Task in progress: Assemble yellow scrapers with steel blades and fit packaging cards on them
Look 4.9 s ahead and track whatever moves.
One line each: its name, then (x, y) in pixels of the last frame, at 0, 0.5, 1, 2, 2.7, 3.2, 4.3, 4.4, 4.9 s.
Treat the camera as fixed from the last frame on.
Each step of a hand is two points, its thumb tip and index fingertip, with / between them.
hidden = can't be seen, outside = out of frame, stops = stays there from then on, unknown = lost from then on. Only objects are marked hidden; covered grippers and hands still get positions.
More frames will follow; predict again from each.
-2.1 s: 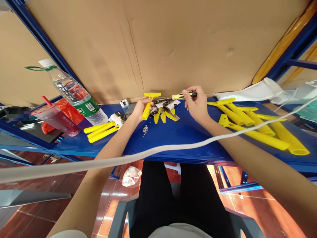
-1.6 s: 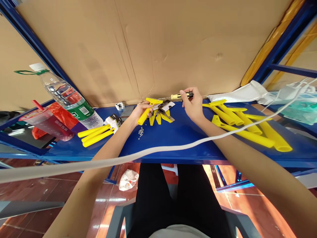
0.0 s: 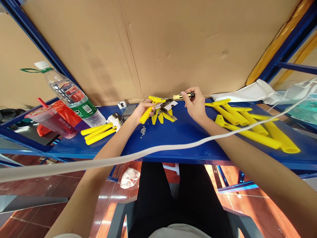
left hand: (156, 105)/(154, 101) (155, 105)/(155, 99) (156, 106)/(153, 99) (161, 103)/(152, 98) (157, 100)/(147, 98) (160, 103)/(151, 101) stops
right hand: (182, 91)/(186, 95) (182, 91)/(186, 94) (181, 92)/(185, 95) (181, 92)/(187, 87) (181, 104)/(183, 100) (183, 100)/(189, 95) (183, 98)/(187, 97) (183, 98)/(187, 99) (183, 99)/(190, 94)

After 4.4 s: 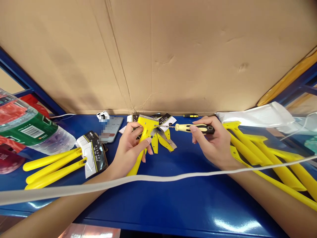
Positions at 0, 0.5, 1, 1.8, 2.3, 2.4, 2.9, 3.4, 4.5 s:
right hand: (190, 126)/(194, 126) (190, 130)/(201, 123) (186, 132)/(201, 125) (189, 132)/(199, 122) (186, 133)/(192, 128) (188, 132)/(194, 125) (189, 129)/(194, 125) (185, 134)/(190, 128) (186, 138)/(193, 127)

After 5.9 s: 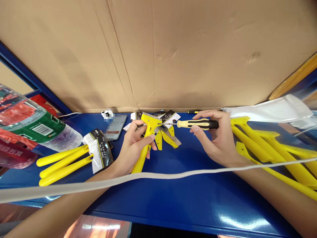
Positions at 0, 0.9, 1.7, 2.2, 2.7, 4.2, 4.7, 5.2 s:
right hand: (192, 128)/(200, 118) (187, 129)/(195, 125) (187, 129)/(193, 129) (185, 132)/(192, 128) (188, 123)/(192, 131) (188, 123)/(191, 131) (193, 119)/(198, 125) (187, 133)/(196, 126)

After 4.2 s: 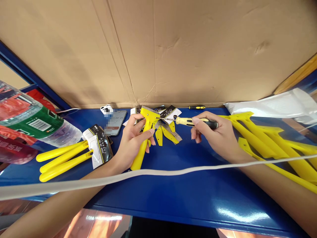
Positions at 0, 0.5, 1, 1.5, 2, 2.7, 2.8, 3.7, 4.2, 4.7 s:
right hand: (190, 118)/(192, 126) (195, 113)/(200, 121) (189, 129)/(198, 121) (187, 126)/(192, 122) (190, 120)/(197, 125) (202, 113)/(205, 117) (204, 115)/(210, 114) (197, 117)/(204, 122) (202, 113)/(211, 130) (189, 117)/(198, 130)

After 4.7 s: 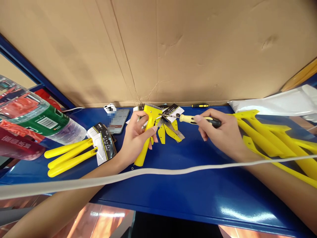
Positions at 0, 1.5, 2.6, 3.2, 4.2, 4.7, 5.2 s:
yellow scraper with steel blade: (148, 131) (141, 126) (140, 125) (138, 116) (151, 122) (163, 134) (169, 139)
cream and black screwdriver: (191, 120) (188, 104) (217, 114) (194, 123) (196, 126) (193, 130) (194, 135)
black and white packaging card: (173, 112) (171, 114) (185, 107) (161, 132) (157, 130) (159, 138) (156, 132)
left hand: (162, 127)/(147, 117) (153, 120)/(139, 111) (153, 119)/(138, 110) (140, 107)/(133, 98) (152, 112)/(151, 101) (161, 119)/(167, 116) (168, 135)/(163, 118)
right hand: (192, 115)/(202, 128) (173, 116)/(182, 113) (194, 112)/(209, 122) (172, 134)/(195, 136) (174, 136)/(192, 137) (168, 146)/(185, 139) (170, 151)/(187, 142)

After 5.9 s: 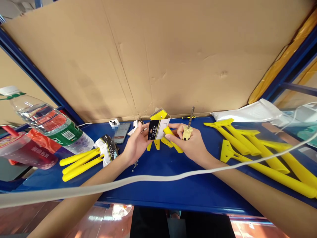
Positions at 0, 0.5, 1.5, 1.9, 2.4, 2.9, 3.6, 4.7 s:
yellow scraper with steel blade: (167, 131) (166, 135) (166, 143) (167, 143) (170, 147) (169, 151) (166, 143) (189, 133)
cream and black screwdriver: (188, 131) (180, 140) (174, 140) (175, 138) (176, 138) (170, 140) (169, 142) hidden
black and white packaging card: (158, 129) (155, 133) (159, 132) (158, 133) (156, 125) (154, 130) (153, 131) (178, 123)
left hand: (142, 120)/(154, 123) (141, 120)/(154, 122) (152, 130)/(157, 124) (153, 143)/(159, 127) (155, 132)/(154, 122) (147, 127)/(152, 124) (148, 131)/(155, 121) (142, 154)/(148, 145)
right hand: (165, 134)/(182, 139) (168, 138)/(170, 141) (158, 145)/(169, 147) (157, 142)/(172, 145) (157, 146)/(172, 146) (157, 152)/(156, 140) (164, 146)/(158, 134) (184, 128)/(181, 122)

